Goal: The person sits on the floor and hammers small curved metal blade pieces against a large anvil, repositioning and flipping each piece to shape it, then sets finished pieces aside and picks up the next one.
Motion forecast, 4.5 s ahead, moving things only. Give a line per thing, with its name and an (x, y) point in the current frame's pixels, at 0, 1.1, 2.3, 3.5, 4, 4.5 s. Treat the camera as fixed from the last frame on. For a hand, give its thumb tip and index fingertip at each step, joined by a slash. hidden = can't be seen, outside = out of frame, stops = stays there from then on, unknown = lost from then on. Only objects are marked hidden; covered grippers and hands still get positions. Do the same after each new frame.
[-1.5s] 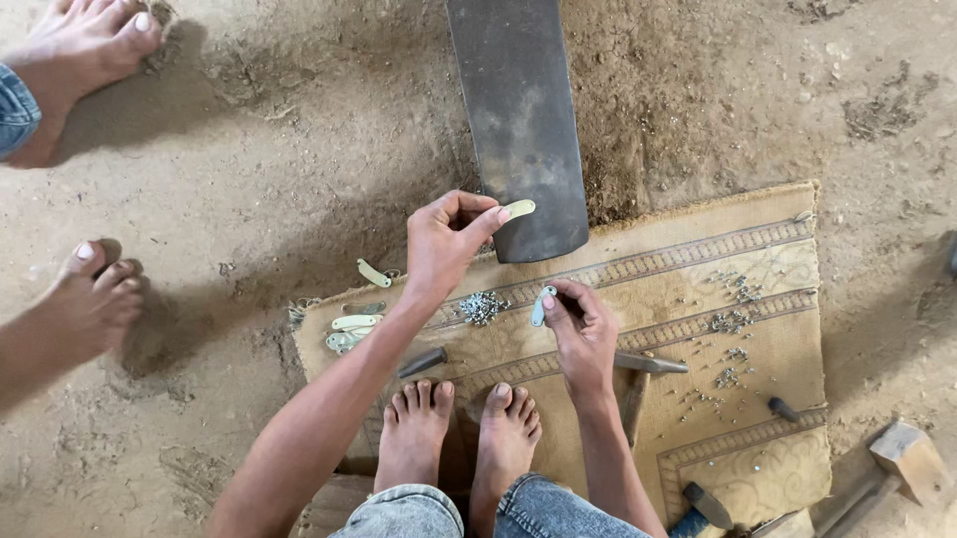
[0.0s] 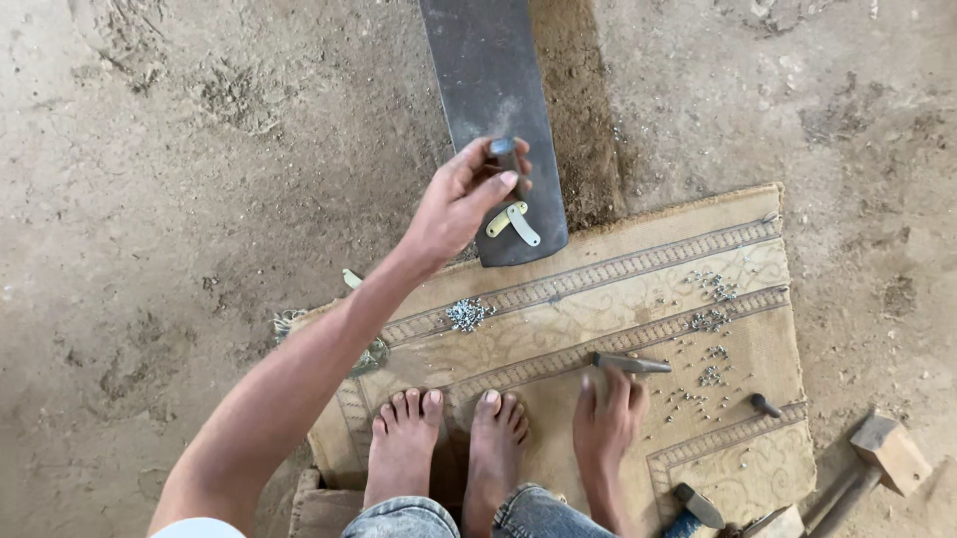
wooden-handled hammer: (625, 369) (625, 369) (647, 318) (640, 279) (616, 278) (596, 281)
dark steel punch: (505, 161) (520, 170) (545, 199) (467, 354) stops
silvery curved metal piece: (523, 227) (526, 227) (529, 232) (516, 203) stops
left hand: (507, 171)/(521, 145) (527, 185)/(538, 160) (540, 202)/(554, 176) (534, 219)/(454, 149) (536, 225)/(458, 163) (534, 216)/(454, 163)
right hand: (591, 378)/(611, 361) (545, 237)/(552, 235) (613, 378)/(629, 370) (639, 366)/(655, 349) (595, 334)/(597, 340) (635, 305)/(655, 288)

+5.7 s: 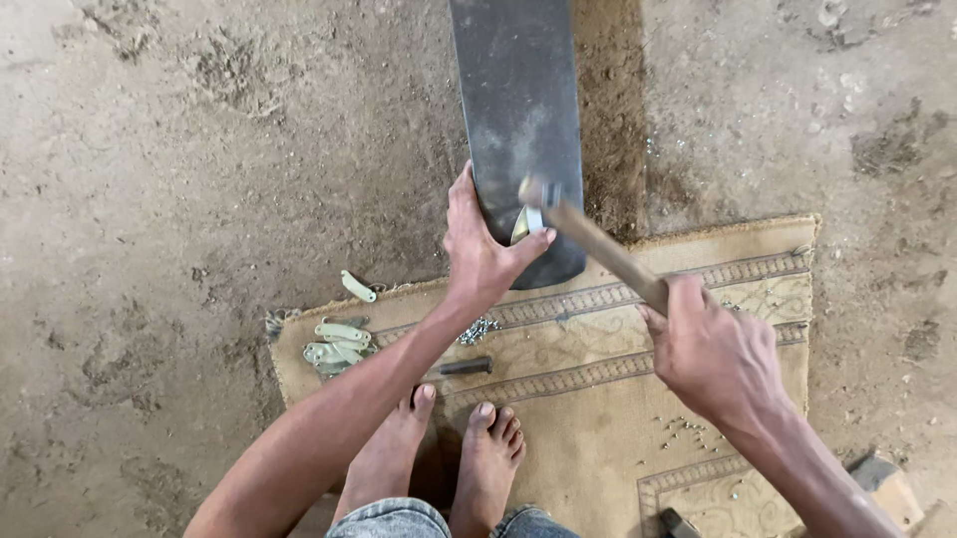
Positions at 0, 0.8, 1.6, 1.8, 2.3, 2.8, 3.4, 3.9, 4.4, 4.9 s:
wooden-handled hammer: (591, 239) (574, 273) (589, 248) (617, 251) (601, 285) (591, 244) (600, 248) (621, 323) (590, 371) (590, 371)
silvery curved metal piece: (534, 220) hidden (533, 224) (533, 224) (530, 217) (533, 215) (533, 221) (531, 221) (503, 361) (489, 391)
left hand: (544, 238)/(471, 159) (543, 242)/(468, 162) (547, 240)/(468, 160) (550, 238)/(470, 161) (547, 239)/(469, 160) (550, 239)/(470, 159) (549, 239)/(471, 159) (538, 228)/(492, 167) (492, 377)/(493, 370) (475, 411)/(472, 399)
right hand: (654, 311)/(681, 314) (584, 350)/(597, 342) (647, 323)/(671, 321) (634, 327)/(650, 317) (584, 348)/(598, 336) (650, 318)/(675, 321) (644, 324)/(660, 318) (597, 384)/(597, 382) (501, 378)/(496, 376) (488, 402)/(480, 407)

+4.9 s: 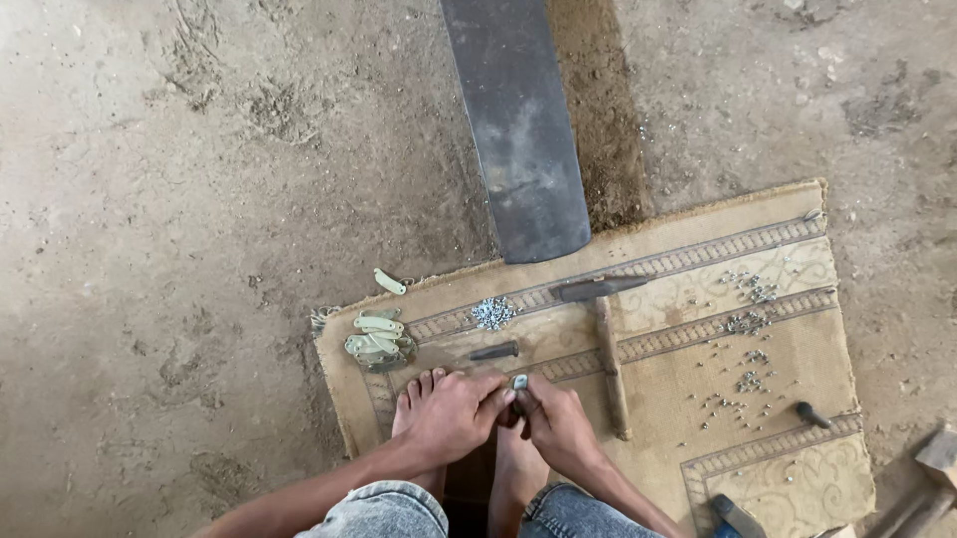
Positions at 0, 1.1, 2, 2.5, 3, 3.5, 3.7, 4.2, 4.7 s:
silvery curved metal piece: (519, 383) hidden (412, 194) stops
yellowish curved metal piece: hidden hidden hidden hidden hidden (377, 307) (410, 296) (526, 220) (531, 229)
yellowish curved metal piece: hidden hidden hidden hidden hidden (389, 302) (423, 293) (571, 265) (551, 240)
left hand: (506, 397)/(503, 389) (482, 459)/(477, 452) (391, 213)/(379, 192) (379, 324)/(383, 321) (368, 331)/(368, 325) (377, 312)/(374, 296) (410, 310)/(415, 303) (520, 232)/(529, 204) (528, 233)/(539, 206)
right hand: (519, 392)/(512, 399) (530, 443)/(526, 425) (534, 317)/(532, 305) (541, 227)/(544, 207) (399, 330)/(400, 318) (392, 327)/(394, 312) (427, 304)/(418, 292) (583, 259)/(586, 243) (558, 230)/(561, 221)

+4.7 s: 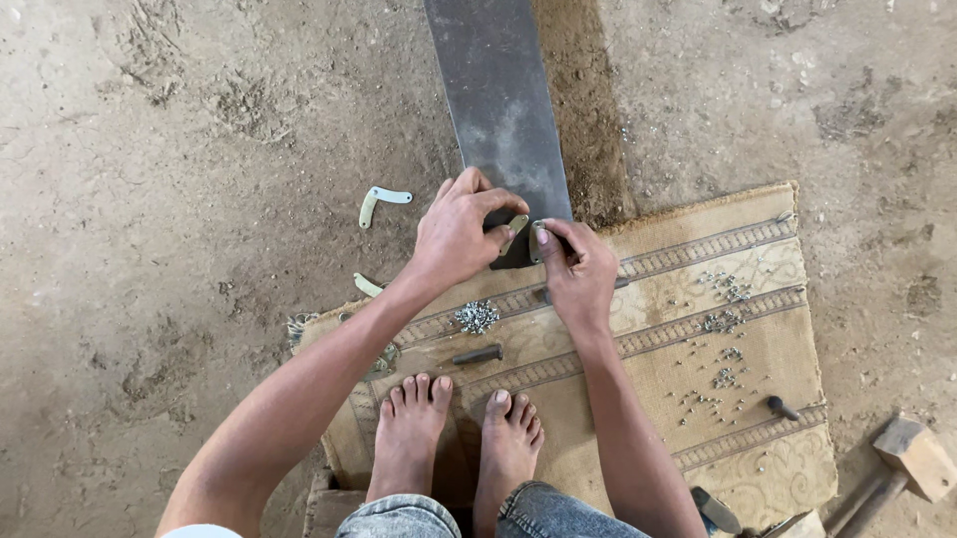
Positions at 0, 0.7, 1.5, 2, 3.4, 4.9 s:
wooden-handled hammer: (619, 284) (619, 284) (619, 284) (619, 284) (609, 308) (629, 287)
dark steel punch: (478, 354) (478, 354) (478, 354) (478, 354) (533, 187) (479, 354)
left hand: (511, 234)/(523, 208) (510, 232)/(520, 206) (511, 232)/(521, 208) (514, 231)/(522, 207) (543, 202)/(539, 170) (544, 247)/(452, 177)
right hand: (541, 231)/(545, 222) (536, 227)/(540, 218) (541, 245)/(548, 233) (542, 245)/(546, 235) (605, 394)/(597, 387) (636, 371)/(640, 372)

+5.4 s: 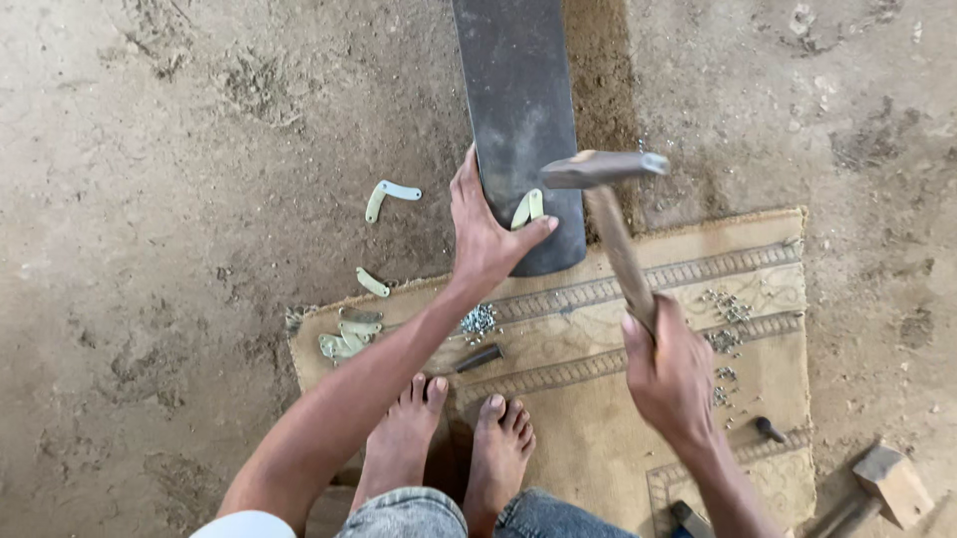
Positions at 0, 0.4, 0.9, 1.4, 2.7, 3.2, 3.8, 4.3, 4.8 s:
wooden-handled hammer: (610, 227) (655, 294) (612, 210) (577, 267) (575, 257) (590, 221) (629, 268) (587, 335) (587, 335)
yellowish curved metal piece: (520, 212) (521, 219) (522, 222) (518, 227) (517, 224) (519, 219) (518, 218) (514, 353) (457, 297)
yellowish curved metal piece: (537, 206) (537, 212) (537, 213) (534, 223) hidden (536, 214) (535, 213) (522, 351) (468, 294)
left hand: (554, 226)/(472, 144) (553, 231)/(468, 155) (554, 232)/(469, 156) (554, 236)/(471, 157) (552, 235)/(466, 154) (551, 234)/(467, 156) (552, 239)/(465, 162) (507, 359)/(510, 353) (442, 428)/(436, 426)
right hand: (626, 317)/(634, 309) (616, 336)/(622, 336) (648, 302)/(664, 310) (600, 344)/(618, 329) (617, 322)/(636, 312) (660, 300)/(682, 301) (625, 355)/(627, 361) (526, 364)/(520, 352) (512, 409)/(517, 405)

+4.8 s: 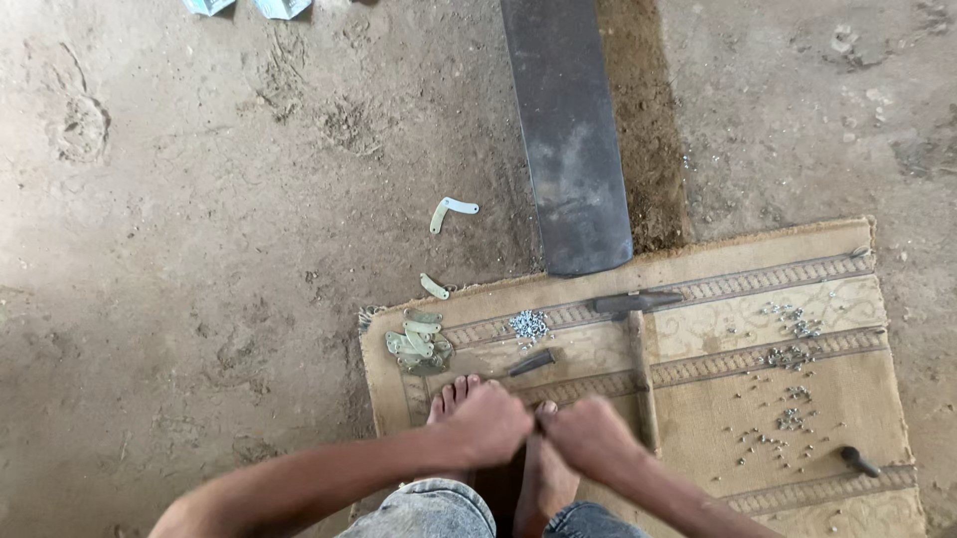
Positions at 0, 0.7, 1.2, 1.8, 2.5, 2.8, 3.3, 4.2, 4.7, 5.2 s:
yellowish curved metal piece: (508, 302) (440, 235) stops
yellowish curved metal piece: (520, 299) (456, 231) stops
yellowish curved metal piece: hidden hidden hidden (450, 305) (538, 285) (546, 284) (561, 311) hidden hidden hidden
yellowish curved metal piece: hidden hidden hidden hidden (549, 288) (569, 297) (576, 295) (495, 387) (487, 388) (485, 391)
left hand: (494, 441)/(488, 439) (451, 229)/(444, 213) (424, 334)/(422, 312) (446, 319)/(444, 311) (539, 303)/(532, 298) (545, 292)/(546, 289) (561, 306)/(561, 304) (477, 364)/(470, 359) (428, 358)/(429, 342) (471, 371)/(473, 356)
right hand: (564, 429)/(569, 425) (541, 336)/(551, 320) (533, 341)/(548, 323) (580, 301)/(582, 296) (590, 262)/(580, 251) (586, 297)/(583, 289) (588, 299)/(581, 290) (502, 371)/(497, 354) (489, 365)/(488, 360) (487, 369)/(484, 366)

